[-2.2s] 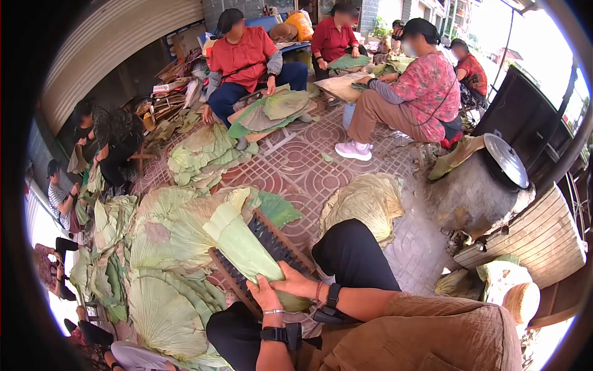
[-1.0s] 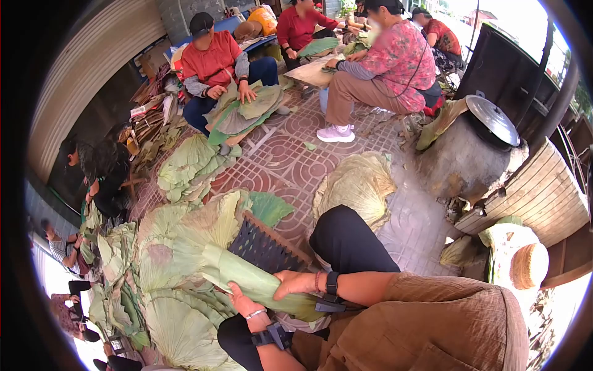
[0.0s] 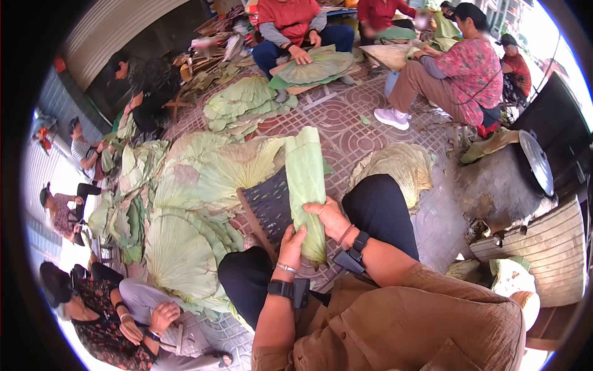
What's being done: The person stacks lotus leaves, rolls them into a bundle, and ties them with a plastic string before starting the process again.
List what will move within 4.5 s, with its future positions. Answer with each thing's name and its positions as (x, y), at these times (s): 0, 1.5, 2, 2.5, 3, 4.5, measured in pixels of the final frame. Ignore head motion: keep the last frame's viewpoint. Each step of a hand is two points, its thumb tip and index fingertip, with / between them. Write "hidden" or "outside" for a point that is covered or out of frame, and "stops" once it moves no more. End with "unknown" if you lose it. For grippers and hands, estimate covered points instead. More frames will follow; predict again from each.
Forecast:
rolled lotus leaf bundle: (307, 190) (195, 360) (187, 361) (188, 359) (171, 326) (171, 326)
rolled lotus leaf bundle: hidden (271, 309) (271, 309) (271, 309) (271, 309) (214, 240)
white plastic string: hidden hidden (271, 306) (271, 306) (271, 306) (211, 260)
left hand: (303, 227)/(304, 221) (234, 339)/(240, 343) (237, 343)/(240, 349) (230, 346)/(236, 348) (225, 353)/(230, 341) (206, 290)/(198, 281)
right hand: (305, 206)/(304, 198) (298, 224)/(298, 222) (300, 226)/(300, 222) (301, 227)/(300, 222) (300, 229)/(300, 223) (280, 229)/(277, 203)

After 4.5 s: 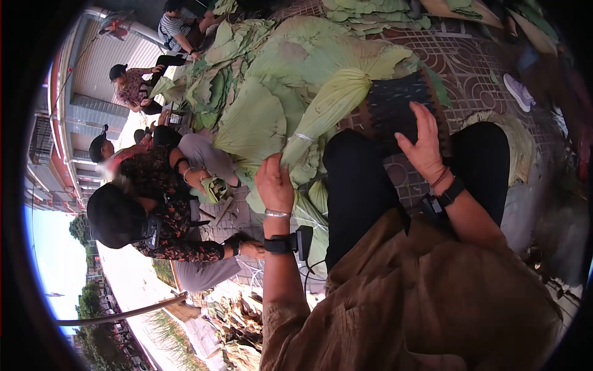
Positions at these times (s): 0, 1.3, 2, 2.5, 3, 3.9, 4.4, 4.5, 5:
rolled lotus leaf bundle: (320, 116) (400, 106) (410, 107) (406, 107) (412, 101) (420, 105) (419, 105) (421, 105) (401, 104)
white plastic string: (304, 138) (397, 108) (420, 120) (421, 122) (421, 128) (422, 133) (420, 133) (421, 134) (415, 128)
left hand: (285, 169)/(281, 156) (399, 120)/(412, 118) (420, 130)/(413, 121) (415, 126)/(408, 119) (421, 133)/(413, 124) (425, 138)/(418, 127) (424, 138)/(417, 130) (423, 138)/(416, 131) (411, 129)/(405, 124)
right hand: (402, 134)/(412, 105) (428, 133)/(422, 135) (435, 129)/(436, 128) (438, 128)/(440, 131) (428, 137)/(433, 140) (430, 142)/(431, 142) (429, 141)/(430, 140) (429, 141)/(430, 140) (430, 145)/(431, 147)

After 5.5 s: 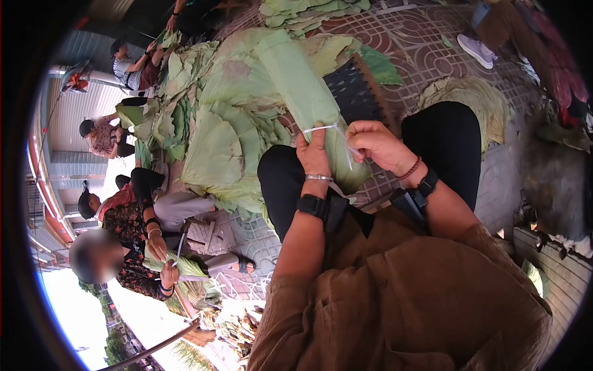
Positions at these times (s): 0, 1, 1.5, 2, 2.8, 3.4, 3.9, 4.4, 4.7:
rolled lotus leaf bundle: (310, 104) (328, 97) (324, 104) (318, 105) (316, 106) (317, 113) (350, 95) (345, 107) (340, 113)
white plastic string: (332, 128) (341, 133) (342, 134) (340, 136) (340, 127) (324, 123) (264, 134) (232, 222) hidden
left hand: (321, 125)/(318, 123) (335, 127)/(328, 128) (327, 125)/(325, 129) (321, 125)/(319, 128) (313, 123)/(320, 127) (290, 130)/(317, 123) (244, 136)/(269, 124) (223, 221)/(234, 214) (234, 273)/(246, 271)
right hand: (351, 142)/(351, 143) (344, 134)/(352, 141) (353, 140)/(354, 143) (350, 148)/(351, 148) (356, 136)/(355, 142) (346, 144)/(352, 113) (368, 118)/(372, 98) (360, 124)/(362, 109) (354, 126)/(356, 111)

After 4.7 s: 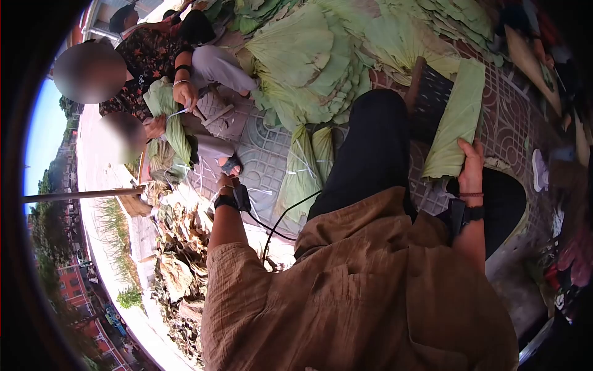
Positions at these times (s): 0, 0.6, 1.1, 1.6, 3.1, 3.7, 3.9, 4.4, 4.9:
rolled lotus leaf bundle: (457, 121) (458, 114) (468, 109) (457, 116) (459, 116) (457, 115) (459, 115) stops
left hand: (223, 167)/(236, 172) (302, 95)/(305, 97) (472, 135)/(448, 119) (449, 125)/(454, 117) (423, 129)/(426, 110) (407, 101)/(402, 99) (410, 101)/(406, 99) (423, 121)/(428, 119) (422, 143)/(440, 136)
right hand: (461, 140)/(466, 130) (461, 141)/(470, 131) (464, 146)/(480, 132) (457, 149)/(478, 133) (483, 150)/(475, 149) (480, 153)/(481, 152) (483, 151)/(484, 150) (485, 149)/(483, 149) (477, 149)/(474, 151)

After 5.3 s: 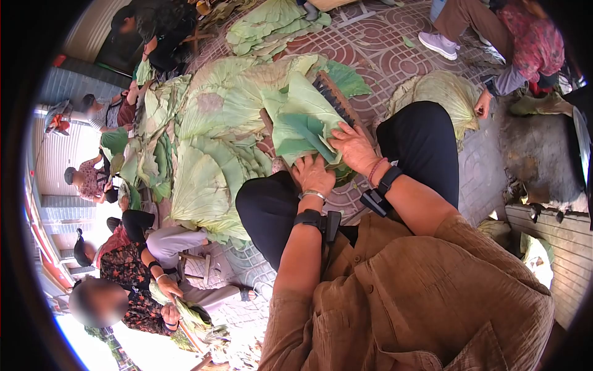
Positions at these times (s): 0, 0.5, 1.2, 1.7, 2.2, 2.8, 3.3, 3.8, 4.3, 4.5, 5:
rolled lotus leaf bundle: (308, 125) (306, 127) (308, 126) (308, 125) (306, 130) (310, 140) (291, 132) (273, 138) (277, 124) (236, 127) (201, 221)
left hand: (327, 173)/(320, 154) (309, 154)/(299, 152) (327, 152)/(317, 141) (316, 150)/(299, 137) (310, 156)/(291, 147) (309, 154)/(295, 156) (306, 150)/(303, 142) (274, 149)/(270, 144) (297, 159)/(293, 154) (257, 159)/(252, 154) (208, 224)/(209, 222)
right hand: (341, 148)/(330, 141) (341, 154)/(327, 146) (342, 160)/(328, 152) (341, 161)/(324, 143) (338, 172)/(317, 156) (345, 148)/(351, 131) (330, 172)/(321, 145) (309, 162)/(307, 149) (302, 153)/(301, 145) (307, 142)/(308, 138) (313, 155)/(314, 153)

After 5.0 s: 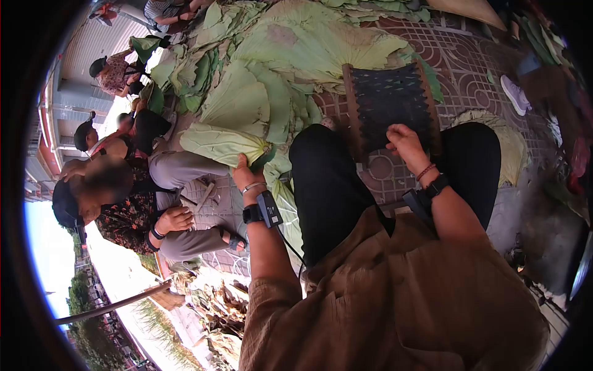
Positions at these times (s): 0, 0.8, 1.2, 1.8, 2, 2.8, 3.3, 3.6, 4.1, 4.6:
rolled lotus leaf bundle: (287, 213) (287, 213) (287, 213) (287, 213) (287, 213) (287, 213) (287, 213) (287, 213) (287, 213) (271, 213)
rolled lotus leaf bundle: (227, 147) (241, 194) (236, 193) (230, 177) (231, 180) (204, 185) (185, 181) stops
rolled lotus leaf bundle: hidden (298, 187) (298, 187) (298, 187) (298, 187) (298, 187) (302, 195) (308, 193) (306, 193) (311, 201)
left hand: (239, 152)/(240, 150) (244, 196)/(250, 190) (237, 194)/(243, 190) (237, 182)/(243, 175) (236, 184)/(242, 178) (218, 190)/(225, 180) (310, 195)/(302, 196) (324, 207)/(317, 205) (316, 208)/(315, 204) (296, 221)/(287, 222)

